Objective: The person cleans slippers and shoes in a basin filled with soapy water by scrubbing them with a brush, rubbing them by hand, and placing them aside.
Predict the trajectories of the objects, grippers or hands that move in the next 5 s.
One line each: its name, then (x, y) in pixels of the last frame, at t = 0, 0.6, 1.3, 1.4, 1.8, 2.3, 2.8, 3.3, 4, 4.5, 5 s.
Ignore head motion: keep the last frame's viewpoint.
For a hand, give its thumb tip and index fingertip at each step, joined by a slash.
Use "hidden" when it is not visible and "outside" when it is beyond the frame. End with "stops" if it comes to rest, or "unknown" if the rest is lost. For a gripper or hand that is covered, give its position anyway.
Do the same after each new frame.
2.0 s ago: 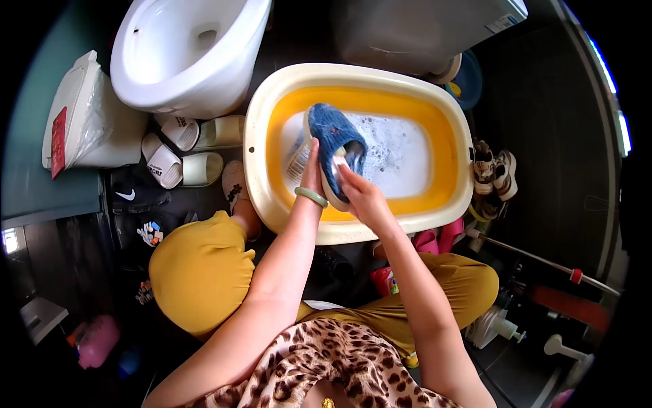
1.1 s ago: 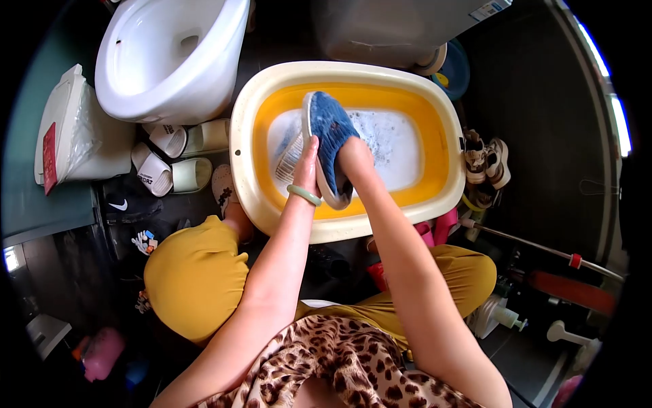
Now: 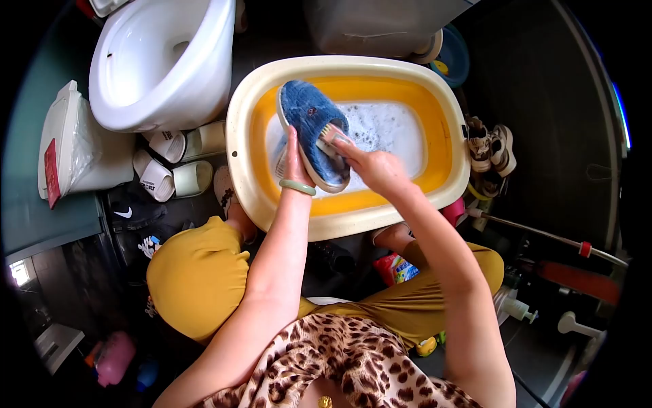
blue slipper with beige sole: (312, 131) (318, 138) (310, 134) (314, 140) (312, 138) (310, 139) (315, 146) (316, 148) (330, 137) (348, 140) (349, 147)
pink scrubbing brush: (332, 142) (332, 141) (324, 166) (344, 165) (336, 172) (333, 168) (334, 173) (334, 176) (344, 152) (383, 123) (395, 139)
left hand: (279, 108)/(304, 101) (286, 112)/(313, 106) (275, 113)/(302, 104) (281, 115)/(306, 109) (279, 112)/(305, 105) (280, 113)/(302, 107) (284, 117)/(307, 111) (287, 119)/(307, 115) (298, 122)/(320, 117) (327, 126)/(324, 128) (341, 157)/(339, 129)
right hand: (342, 146)/(330, 128) (333, 139)/(324, 122) (337, 170)/(326, 154) (360, 167)/(345, 154) (350, 175)/(339, 158) (343, 175)/(330, 159) (346, 175)/(334, 160) (344, 178)/(335, 161) (352, 157)/(337, 143) (373, 144)/(365, 123) (387, 154)/(386, 138)

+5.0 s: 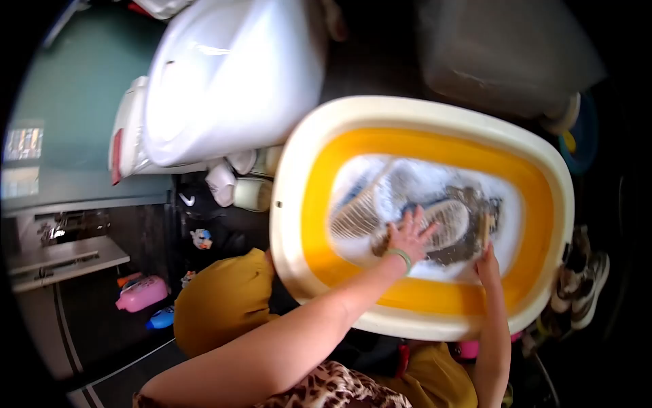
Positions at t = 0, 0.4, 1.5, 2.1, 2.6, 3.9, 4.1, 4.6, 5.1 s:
blue slipper with beige sole: (428, 228) (436, 215) (432, 218) (430, 223) (432, 220) (428, 215) stops
pink scrubbing brush: (487, 231) (488, 230) (422, 224) (455, 202) (439, 225) (400, 251) (422, 226) (400, 256) (498, 216)
left hand: (414, 235)/(426, 203) (427, 197)/(420, 168) (399, 246)/(399, 202) (402, 243)/(397, 200) (402, 245)/(397, 201) (387, 213)/(399, 215) (390, 210)/(402, 212) (383, 213)/(392, 215) (387, 210)/(403, 211)
right hand: (471, 244)/(478, 225) (481, 234)/(485, 226) (440, 237)/(428, 217) (463, 214)/(458, 193) (446, 239)/(436, 223) (421, 252)/(411, 236) (433, 240)/(426, 222) (417, 263)/(406, 248) (490, 222)/(499, 203)

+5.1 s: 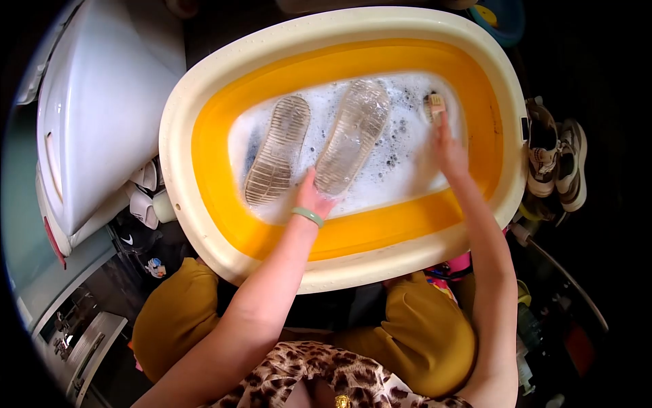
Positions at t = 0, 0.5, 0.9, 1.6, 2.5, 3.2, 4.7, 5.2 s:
blue slipper with beige sole: (352, 137) (352, 139) (355, 131) (365, 139) (428, 130) stops
blue slipper with beige sole: (277, 150) (277, 150) (277, 150) (277, 150) (299, 151) (321, 137) (306, 143) (326, 144)
pink scrubbing brush: (437, 110) (386, 123) (337, 184) (414, 99) (359, 114) (403, 131) (327, 171) (327, 157)
left hand: (306, 150)/(325, 145) (302, 151)/(318, 148) (304, 154)/(319, 150) (340, 150)/(339, 146) (275, 150)/(250, 135) (291, 132)/(304, 133) (272, 129)/(297, 121) (284, 124)/(320, 122)
right hand: (430, 119)/(432, 96) (395, 134)/(391, 107) (362, 182)/(339, 173) (414, 122)/(413, 97) (365, 124)/(355, 103) (408, 137)/(404, 116) (349, 183)/(326, 167) (336, 170)/(323, 152)

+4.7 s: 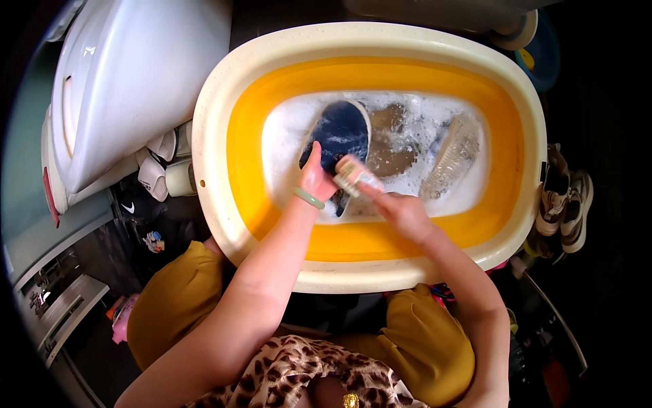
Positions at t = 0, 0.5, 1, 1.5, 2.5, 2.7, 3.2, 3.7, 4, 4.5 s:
blue slipper with beige sole: (337, 145) (355, 150) (355, 153) (357, 153) (362, 149) (358, 152) stops
pink scrubbing brush: (354, 176) (356, 163) (367, 136) (374, 122) (356, 165) (371, 132) (421, 126) (378, 119) (382, 114) (377, 112)
left hand: (307, 123)/(332, 121) (318, 120)/(352, 126) (321, 120)/(351, 118) (325, 117)/(355, 118) (324, 120)/(343, 129) (325, 113)/(343, 120) (317, 118)/(337, 122) (307, 119)/(336, 117) (309, 119)/(337, 119) (317, 123)/(340, 120)
right hand: (373, 192)/(355, 173) (362, 177)/(353, 157) (370, 151)/(365, 129) (380, 133)/(371, 112) (364, 183)/(354, 158) (380, 143)/(368, 123) (410, 134)/(416, 116) (374, 133)/(374, 109) (381, 127)/(379, 104) (380, 124)/(374, 97)

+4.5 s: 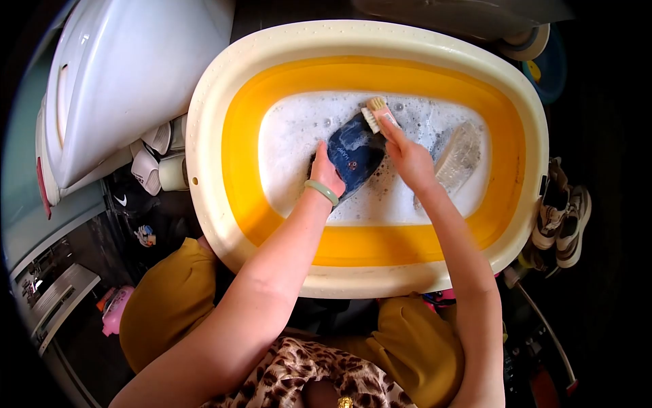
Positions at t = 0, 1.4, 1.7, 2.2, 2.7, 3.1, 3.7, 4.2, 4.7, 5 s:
blue slipper with beige sole: (352, 155) (352, 158) (351, 156) (331, 148) (335, 151) (336, 151) (336, 147) (337, 149) (339, 156) (343, 154)
pink scrubbing brush: (379, 115) (371, 128) (362, 156) (376, 158) (361, 124) (357, 125) (341, 181) (343, 186) (427, 123) (414, 141)
left hand: (316, 123)/(340, 121) (318, 121)/(343, 121) (314, 123)/(339, 127) (313, 125)/(318, 125) (308, 122)/(328, 126) (305, 122)/(331, 123) (303, 122)/(329, 124) (303, 122)/(327, 126) (318, 125)/(323, 134) (328, 135)/(332, 133)
right hand: (382, 128)/(377, 100) (371, 140)/(364, 118) (368, 166)/(358, 146) (374, 165)/(375, 138) (365, 136)/(356, 114) (364, 136)/(352, 112) (346, 192)/(335, 169) (349, 197)/(337, 176) (417, 133)/(419, 110) (404, 151)/(410, 129)

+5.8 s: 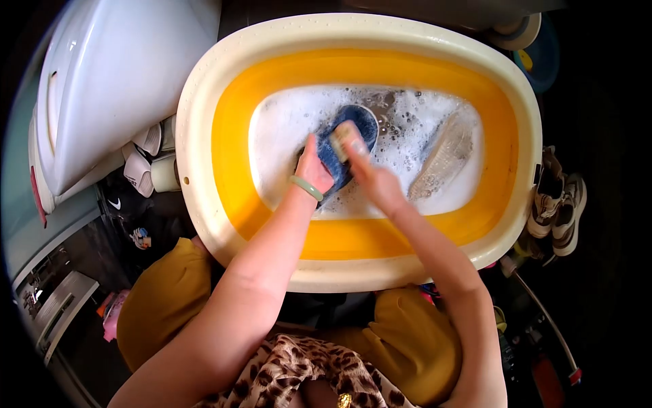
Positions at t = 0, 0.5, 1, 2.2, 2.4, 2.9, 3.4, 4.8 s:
blue slipper with beige sole: (339, 150) (341, 150) (344, 154) (345, 152) (346, 143) (344, 150) (356, 159) (345, 166)
pink scrubbing brush: (347, 142) (352, 146) (374, 130) (349, 126) (427, 110) (321, 156) (335, 148) (423, 116)
left hand: (303, 114)/(333, 116) (304, 115)/(331, 114) (309, 115)/(337, 116) (310, 116)/(326, 119) (315, 109)/(332, 115) (332, 140)/(336, 137) (342, 150)/(344, 134) (329, 139)/(332, 131)
right hand: (346, 155)/(339, 132) (351, 162)/(344, 139) (373, 142)/(366, 121) (360, 135)/(351, 115) (420, 116)/(422, 97) (341, 169)/(326, 148) (340, 161)/(331, 140) (416, 122)/(417, 107)

